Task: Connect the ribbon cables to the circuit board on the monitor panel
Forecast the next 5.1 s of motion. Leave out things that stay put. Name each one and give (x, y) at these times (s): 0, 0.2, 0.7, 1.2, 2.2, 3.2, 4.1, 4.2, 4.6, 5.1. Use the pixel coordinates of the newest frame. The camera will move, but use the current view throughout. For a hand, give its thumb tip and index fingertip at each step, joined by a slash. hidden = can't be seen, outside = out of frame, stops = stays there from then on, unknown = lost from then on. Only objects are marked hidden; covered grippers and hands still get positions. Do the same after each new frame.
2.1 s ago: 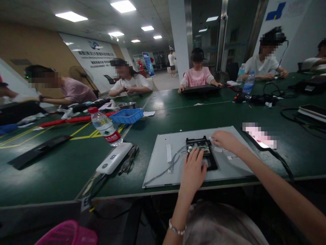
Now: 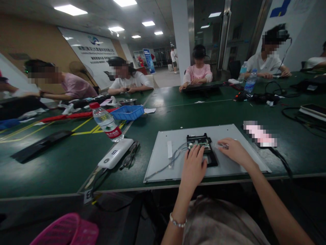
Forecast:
long white ribbon cable: (170, 149) (170, 149) (170, 149) (170, 149) (170, 149) (170, 149) (170, 149) (170, 149) (170, 149) (170, 156)
short white ribbon cable: (221, 148) (219, 147) (215, 146) (213, 146) (214, 150) stops
left hand: (205, 160)/(206, 148) (205, 160)/(206, 148) (204, 159)/(205, 147) (217, 158)/(215, 149) (216, 158)/(215, 150) (217, 158)/(215, 151) (216, 162)/(217, 151) (212, 161)/(214, 150) (168, 153)/(168, 145) (167, 150)/(172, 146)
right hand: (220, 147)/(217, 143) (221, 148)/(217, 144) (218, 145)/(216, 145) (216, 148)/(213, 147) (219, 154)/(215, 149) (223, 181)/(218, 159) (224, 180)/(218, 159) (224, 175)/(218, 157) (217, 157)/(212, 151) (207, 159)/(202, 155)

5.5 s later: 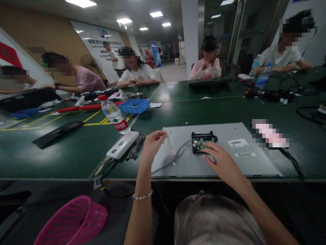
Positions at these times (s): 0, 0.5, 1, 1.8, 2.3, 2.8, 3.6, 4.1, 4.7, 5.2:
long white ribbon cable: (170, 142) (181, 150) (182, 151) (181, 149) (180, 146) (179, 145) (175, 144) stops
short white ribbon cable: (220, 147) (220, 147) (220, 147) (220, 147) (219, 147) hidden hidden hidden (231, 144) (231, 144)
small white ribbon piece: hidden hidden hidden hidden hidden hidden hidden (197, 132) (214, 127) (215, 127)
left hand: (167, 137)/(168, 136) (177, 144)/(179, 143) (180, 152)/(183, 147) (184, 152)/(184, 145) (179, 153)/(182, 152) (175, 150)/(178, 149) (204, 150)/(203, 140) (206, 154)/(205, 142) stops
right hand: (207, 156)/(200, 152) (193, 164)/(186, 156) (185, 174)/(180, 163) (223, 147)/(219, 143) (222, 148)/(221, 148) (223, 149)/(221, 148) (226, 139)/(223, 135) (199, 133)/(197, 133) (217, 129)/(215, 128) (219, 133)/(216, 128)

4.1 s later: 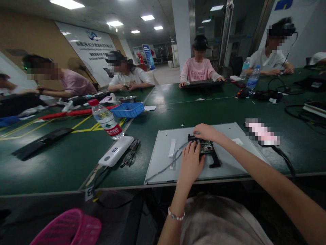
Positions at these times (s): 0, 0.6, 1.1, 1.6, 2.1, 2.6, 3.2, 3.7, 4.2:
short white ribbon cable: hidden (227, 144) (227, 144) (227, 144) (227, 144) (227, 144) (227, 144) (226, 145) (218, 144)
small white ribbon piece: (194, 135) (210, 129) (211, 128) (210, 129) (210, 129) hidden hidden hidden hidden
right hand: (195, 135)/(194, 135) (213, 130)/(211, 129) (215, 134)/(212, 130) (211, 129)/(211, 131) (212, 129)/(212, 130) (203, 136)/(204, 137) (227, 141)/(225, 138) (228, 144)/(226, 143) (222, 142)/(220, 141)

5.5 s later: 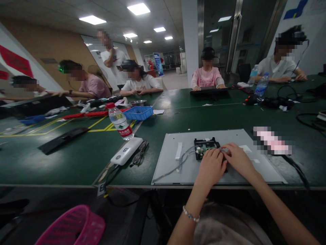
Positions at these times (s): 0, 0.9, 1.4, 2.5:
long white ribbon cable: (179, 151) (179, 151) (179, 151) (187, 155)
left hand: (226, 162)/(225, 156) (225, 160)/(225, 151) (182, 143)/(183, 136) (184, 148)/(184, 144)
right hand: (224, 152)/(221, 150) (227, 151)/(222, 149) (228, 150)/(224, 149) (196, 169)/(190, 160)

